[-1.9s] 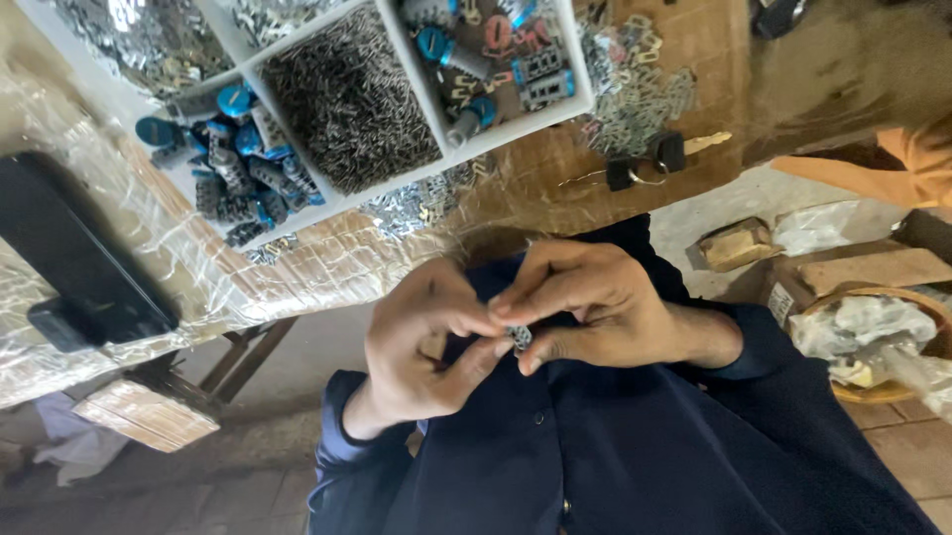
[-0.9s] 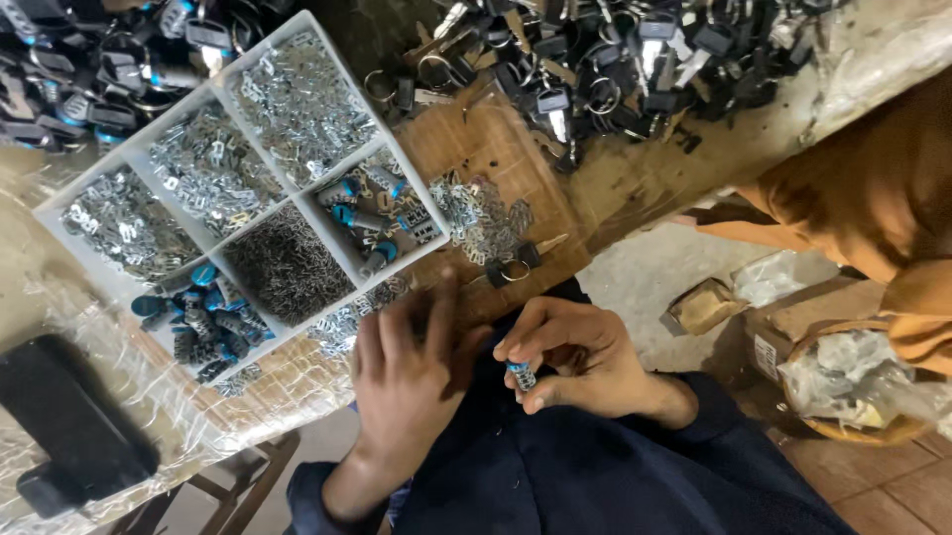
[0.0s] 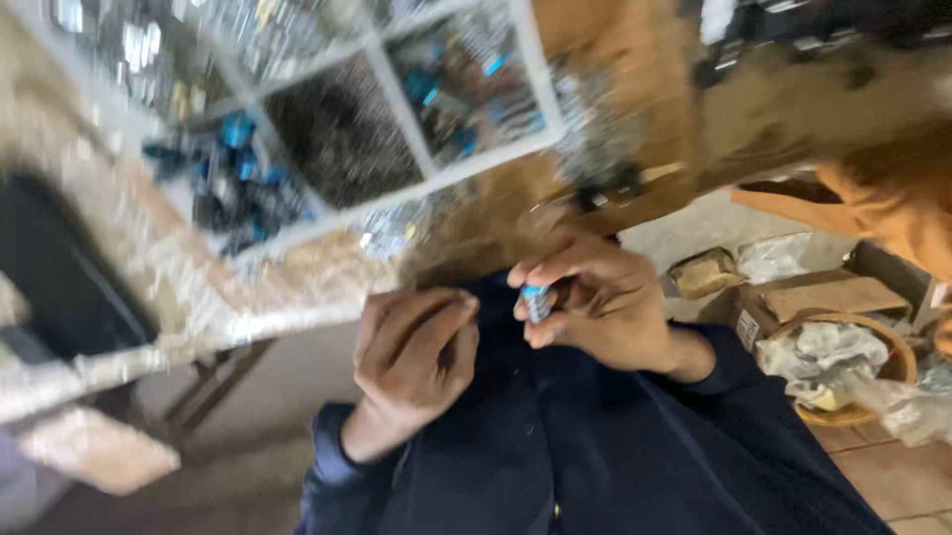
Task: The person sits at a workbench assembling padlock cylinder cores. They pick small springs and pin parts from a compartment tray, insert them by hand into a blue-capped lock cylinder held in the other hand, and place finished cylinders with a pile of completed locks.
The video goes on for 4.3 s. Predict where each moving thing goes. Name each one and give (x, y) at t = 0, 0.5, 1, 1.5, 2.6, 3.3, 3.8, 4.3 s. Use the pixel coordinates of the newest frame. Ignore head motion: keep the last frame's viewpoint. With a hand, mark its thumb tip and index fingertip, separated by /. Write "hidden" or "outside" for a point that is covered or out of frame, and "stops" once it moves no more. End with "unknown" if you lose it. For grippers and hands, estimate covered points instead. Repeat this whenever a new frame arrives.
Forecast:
blue-capped lock cylinder: (535, 302) (530, 316) (515, 335) (529, 317) (562, 316) (545, 314) (546, 311) (555, 305)
left hand: (461, 311)/(462, 307) (516, 319)/(514, 310) (442, 321)/(441, 307) (458, 316)/(460, 269) (488, 259)/(460, 216) (450, 302)/(459, 284) (422, 289)/(417, 292) (444, 267)/(442, 264)
right hand: (538, 329)/(536, 277) (532, 347)/(525, 294) (520, 368)/(506, 317) (532, 356)/(525, 299) (560, 349)/(562, 294) (545, 349)/(547, 292) (547, 348)/(548, 289) (554, 341)/(555, 281)

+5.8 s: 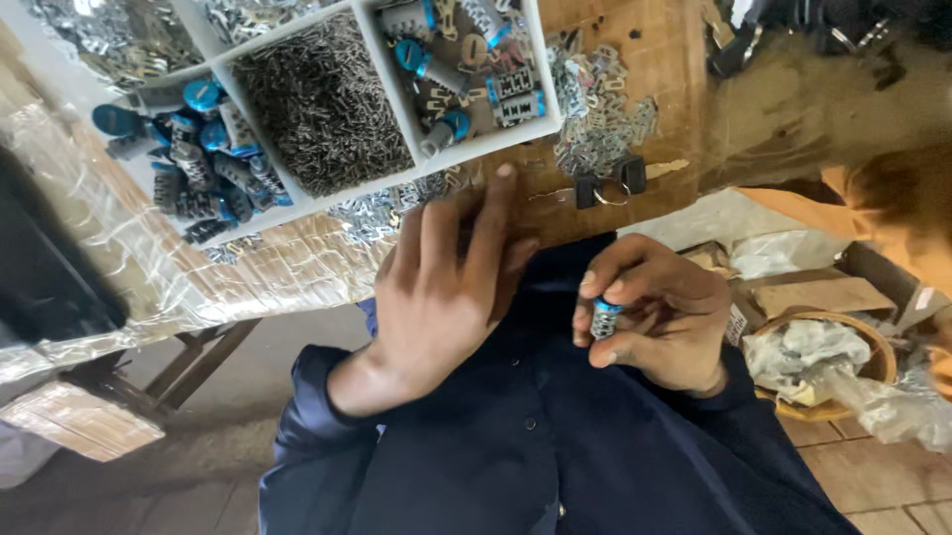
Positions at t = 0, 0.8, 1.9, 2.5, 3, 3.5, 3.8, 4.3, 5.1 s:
blue-capped lock cylinder: (604, 318) (563, 292) (505, 306) (506, 299) (565, 300) (532, 315) (506, 303) (500, 301) (470, 338)
left hand: (522, 239)/(503, 179) (490, 280)/(494, 264) (470, 311)/(451, 311) (487, 322)/(488, 314) (478, 254)/(458, 209) (479, 263)/(465, 215) (436, 317)/(425, 312) (487, 324)/(478, 312) (385, 290)/(308, 246)
right hand: (594, 348)/(607, 290) (556, 330)/(566, 264) (509, 337)/(506, 282) (515, 339)/(506, 289) (562, 336)/(563, 277) (540, 351)/(532, 294) (509, 336)/(507, 276) (507, 334)/(500, 284) (478, 371)/(461, 321)

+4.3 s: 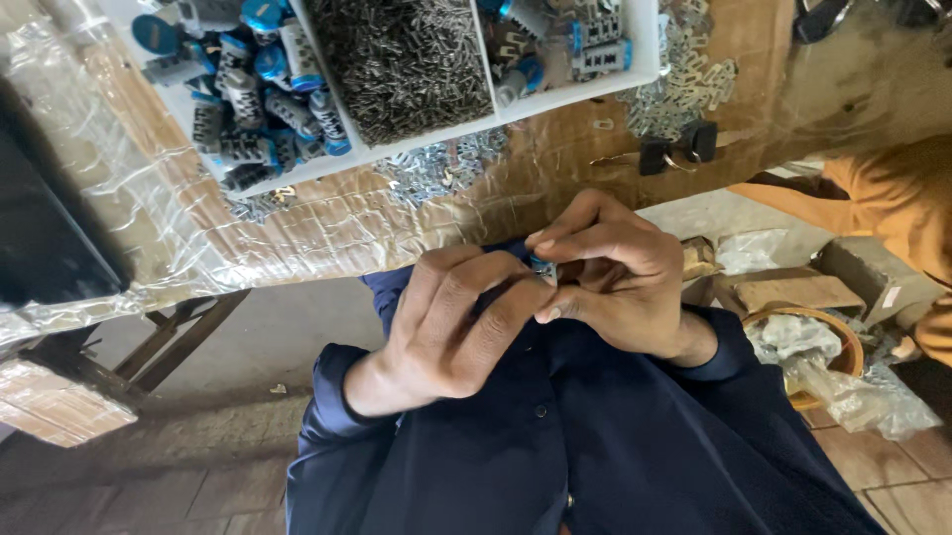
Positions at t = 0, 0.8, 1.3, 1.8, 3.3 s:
blue-capped lock cylinder: (544, 272) (511, 310) (524, 280) (510, 301) (588, 278)
left hand: (528, 296)/(529, 279) (413, 259)/(336, 208) (417, 284)/(409, 285) (503, 328)/(503, 312) (506, 273)/(507, 259)
right hand: (547, 307)/(542, 255) (516, 345)/(504, 291) (526, 321)/(522, 254) (521, 334)/(508, 285) (585, 313)/(594, 252)

